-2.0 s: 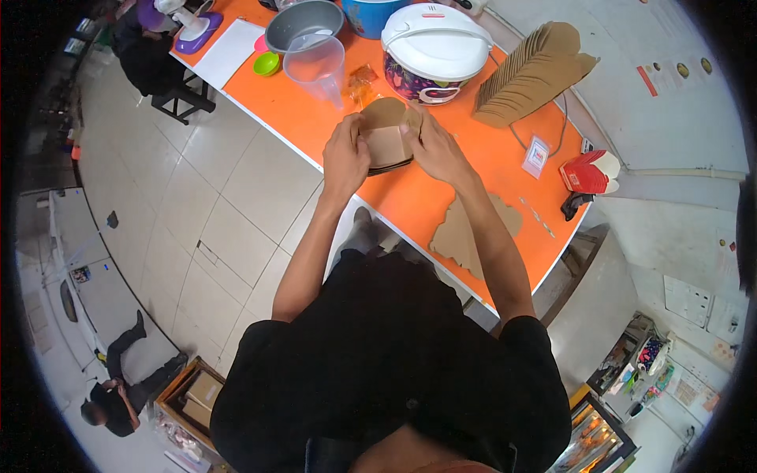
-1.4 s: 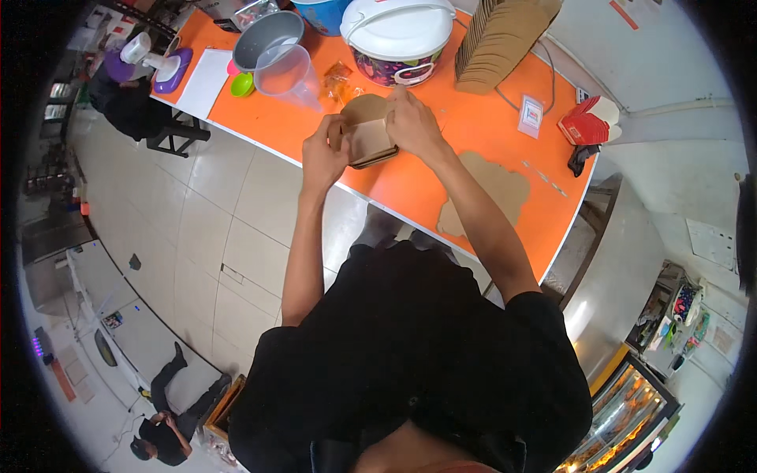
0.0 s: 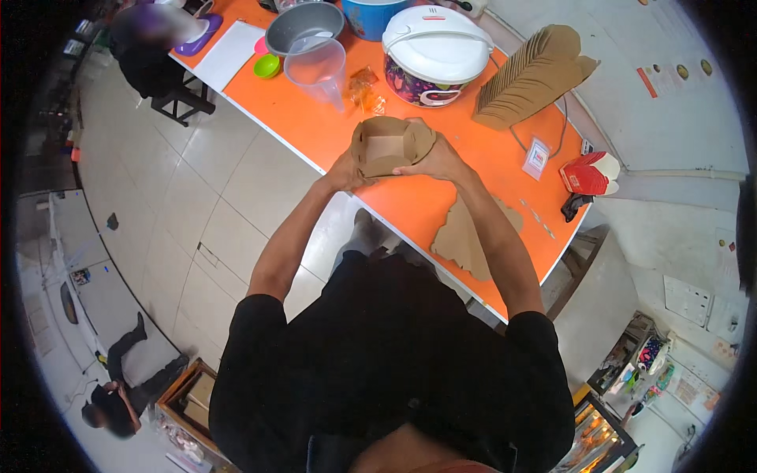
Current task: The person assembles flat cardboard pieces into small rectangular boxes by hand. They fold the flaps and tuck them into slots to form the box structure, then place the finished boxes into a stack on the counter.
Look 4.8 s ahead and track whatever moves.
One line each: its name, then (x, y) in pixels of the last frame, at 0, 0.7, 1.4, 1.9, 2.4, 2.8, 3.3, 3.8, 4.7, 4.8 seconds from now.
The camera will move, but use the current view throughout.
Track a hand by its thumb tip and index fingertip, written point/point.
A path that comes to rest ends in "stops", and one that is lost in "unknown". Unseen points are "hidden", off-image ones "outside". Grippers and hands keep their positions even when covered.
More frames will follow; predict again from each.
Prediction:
brown cardboard box blank: (474, 235) (477, 231) (521, 242) (541, 248) (539, 269) (524, 270) (514, 246) (511, 235) (520, 234) (517, 228)
left hand: (376, 183)/(378, 149) (367, 185)/(363, 152) (420, 224)/(418, 223) (473, 234)/(490, 211) (475, 219)/(497, 227) (471, 203)/(492, 208) (494, 224)/(494, 207) (497, 213)/(499, 197) (496, 243)/(509, 206) (493, 239)/(501, 202)
right hand: (398, 175)/(403, 130) (493, 213)/(511, 209) (523, 236)/(525, 236) (502, 243)/(520, 227) (495, 249)/(512, 237) (499, 239)/(507, 237) (517, 222)/(520, 209) (512, 211)/(510, 196) (513, 208)/(521, 204) (510, 207)/(522, 203)

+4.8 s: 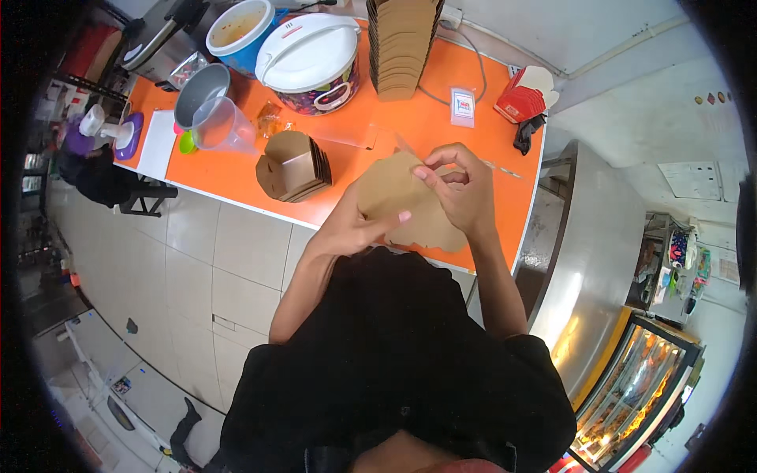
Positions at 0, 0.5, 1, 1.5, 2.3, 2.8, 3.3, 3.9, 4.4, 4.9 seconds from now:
brown cardboard box blank: (397, 193) (385, 183) (396, 165) (403, 160) (393, 162) (401, 149) (396, 152) (390, 163) (388, 162) (370, 168)
left hand: (406, 211)/(404, 170) (388, 177)/(395, 163) (375, 165)/(393, 160) (382, 167)/(396, 173) (389, 179)/(396, 178) (407, 187)/(409, 176) (398, 178)/(405, 167) (400, 198)/(402, 167) (409, 189)/(413, 176) (360, 173)/(372, 158)
right hand: (417, 171)/(430, 161) (401, 177)/(418, 158) (385, 204)/(392, 172) (393, 201)/(399, 187) (410, 209)/(411, 194) (412, 183)/(424, 184) (412, 179)/(422, 184) (408, 190)/(433, 186) (409, 188)/(428, 161) (401, 227)/(403, 192)

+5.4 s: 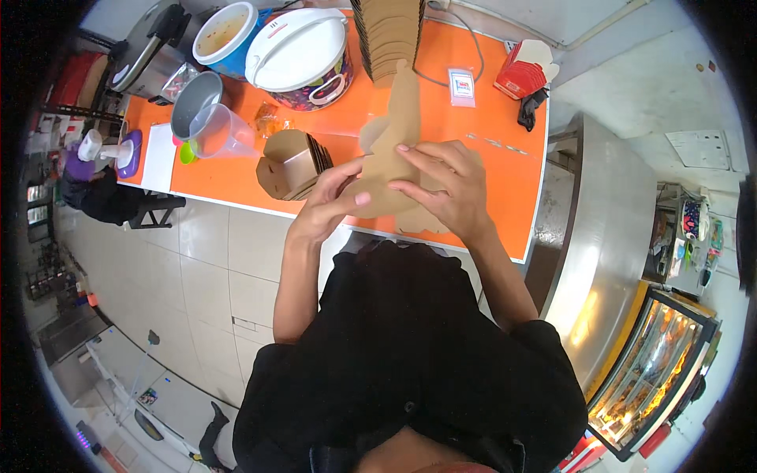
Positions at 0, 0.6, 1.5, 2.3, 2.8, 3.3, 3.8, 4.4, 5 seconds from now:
brown cardboard box blank: (392, 160) (388, 158) (384, 137) (369, 150) (376, 160) (382, 187) (388, 193) (381, 194) (365, 196)
left hand: (368, 200)/(384, 162) (372, 156)/(381, 162) (404, 179)/(404, 171) (397, 183)/(400, 169) (379, 194)/(384, 155) (375, 199)/(379, 166) (390, 185)/(396, 169) (390, 185)/(385, 176) (371, 193)/(357, 187)
right hand: (399, 186)/(402, 152) (385, 196)/(390, 174) (405, 168)/(418, 166) (397, 170)/(417, 157) (406, 179)/(416, 149) (403, 174)/(407, 160) (422, 179)/(399, 164) (410, 189)/(399, 167) (376, 212)/(375, 157)

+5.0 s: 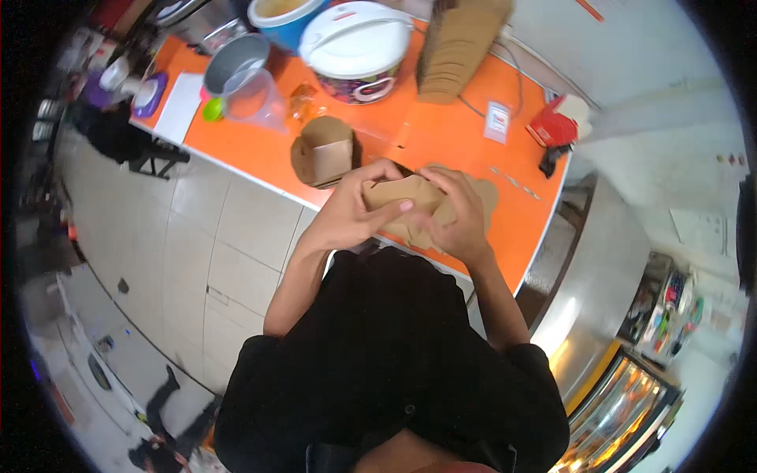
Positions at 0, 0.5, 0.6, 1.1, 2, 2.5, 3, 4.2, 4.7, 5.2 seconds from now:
short stack of nested brown cardboard boxes: (325, 151) (325, 151) (325, 151) (330, 157) (337, 165) (330, 161) (333, 164) (327, 150) stops
brown cardboard box blank: (402, 203) (311, 154) (322, 144) (294, 144) (336, 143) (325, 146) (328, 147) (323, 143) stops
brown cardboard box blank: (459, 205) (459, 205) (459, 205) (459, 205) (459, 205) (459, 205) (459, 205) (440, 202) (439, 200) (457, 212)
left hand: (410, 203)/(398, 193) (301, 176)/(272, 129) (312, 156)/(292, 121) (277, 131)/(272, 107) (313, 136)/(306, 125) (313, 145)/(302, 138) (312, 142)/(305, 136) (410, 227)/(406, 200) (404, 225)/(404, 200) (420, 217)/(418, 200)
right hand: (405, 222)/(423, 170) (356, 176)/(367, 100) (346, 164)/(355, 96) (324, 210)/(312, 94) (349, 175)/(353, 106) (354, 135)/(348, 114) (357, 134)/(354, 116) (462, 225)/(474, 225) (470, 224)/(468, 219) (476, 229)/(486, 220)

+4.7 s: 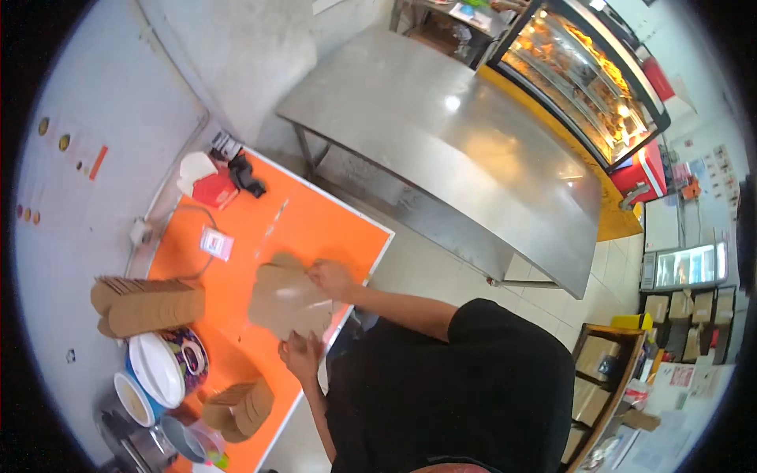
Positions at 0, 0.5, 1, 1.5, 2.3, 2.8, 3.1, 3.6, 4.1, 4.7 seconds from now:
brown cardboard box blank: (291, 302) (294, 298) (256, 335) (249, 373) (258, 380) (240, 374) (240, 376) (247, 360) (249, 324) (251, 362)
left hand: (312, 338)/(291, 333) (296, 336)/(286, 328) (266, 348)/(267, 332) (238, 402)/(243, 359) (227, 394)/(236, 352) (243, 361)/(232, 341) (240, 359)/(230, 341) (254, 359)/(245, 341) (277, 349)/(268, 325) (251, 360)/(257, 347)
right hand: (312, 277)/(309, 275) (305, 287)/(297, 276) (276, 337)/(257, 325) (261, 360)/(235, 346) (256, 341)/(253, 333) (253, 334)/(230, 339) (245, 332)/(222, 339) (248, 319)/(244, 312) (251, 298)/(241, 275) (281, 363)/(253, 356)

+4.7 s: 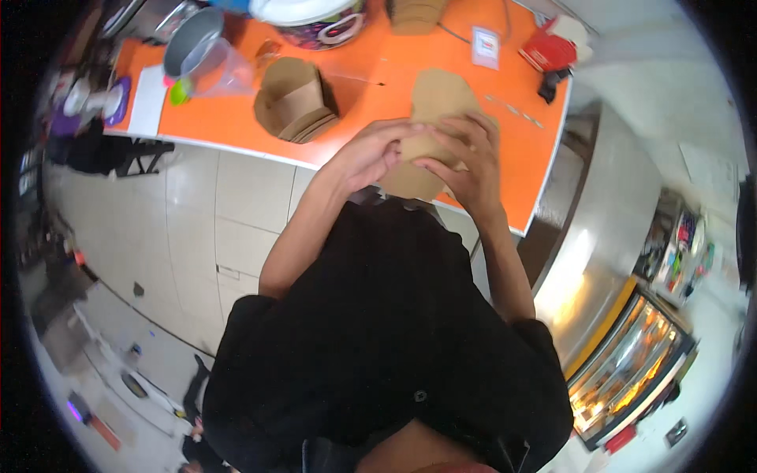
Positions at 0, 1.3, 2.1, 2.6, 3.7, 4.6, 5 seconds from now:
brown cardboard box blank: (431, 134) (423, 106) (425, 109) (439, 110) (473, 105) (447, 148) (435, 135)
left hand: (411, 124)/(424, 127) (423, 122)/(427, 109) (430, 149)/(433, 120) (452, 149)/(455, 144) (436, 116)/(454, 102) (437, 121)/(449, 125) (426, 124)/(433, 131)
right hand: (421, 165)/(430, 132) (439, 140)/(451, 145) (443, 142)/(463, 137) (457, 149)/(476, 137) (441, 153)/(469, 113) (445, 161)/(454, 141) (451, 161)/(460, 148)

